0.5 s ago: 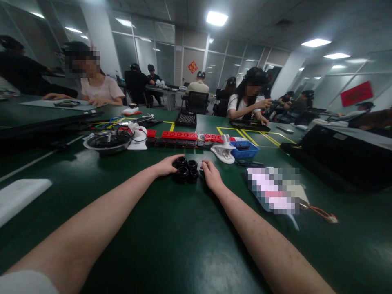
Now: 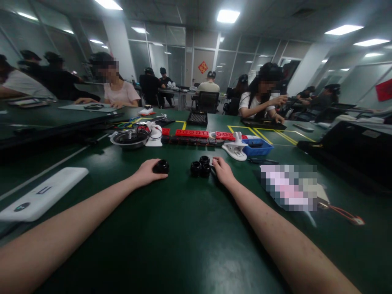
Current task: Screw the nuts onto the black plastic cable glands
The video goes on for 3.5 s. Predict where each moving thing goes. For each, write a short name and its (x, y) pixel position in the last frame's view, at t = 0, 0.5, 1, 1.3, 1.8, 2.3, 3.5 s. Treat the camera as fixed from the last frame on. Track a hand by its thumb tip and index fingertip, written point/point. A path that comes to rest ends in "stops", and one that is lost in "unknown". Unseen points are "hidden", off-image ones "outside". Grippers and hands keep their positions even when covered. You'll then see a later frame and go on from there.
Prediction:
black plastic cable gland with nut: (162, 167) (200, 240) (197, 223) stops
left hand: (167, 176)/(164, 164) (201, 265)/(207, 234) (197, 240)/(200, 215) (195, 239)/(201, 215) (195, 239)/(201, 214) (197, 239)/(200, 214) (198, 242)/(200, 214)
right hand: (213, 160)/(212, 159) (214, 197)/(211, 188) (197, 236)/(192, 208) (194, 235)/(193, 207) (200, 235)/(195, 206) (199, 238)/(193, 209) (189, 244)/(193, 202)

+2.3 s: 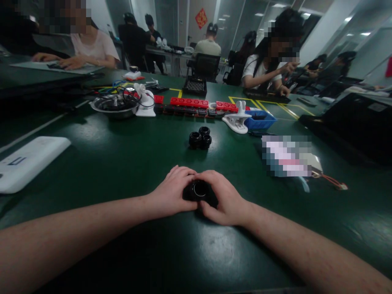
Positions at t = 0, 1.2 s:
right hand: (201, 203)/(195, 177) (191, 208)/(196, 170)

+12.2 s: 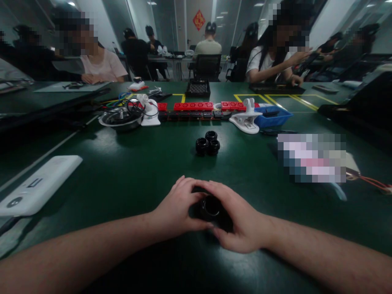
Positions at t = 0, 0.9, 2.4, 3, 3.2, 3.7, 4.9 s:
right hand: (213, 229)/(203, 189) (216, 227)/(205, 194) (214, 233)/(207, 186) (211, 234)/(207, 193) (220, 228)/(206, 197) (215, 226)/(210, 197) (215, 231)/(209, 190)

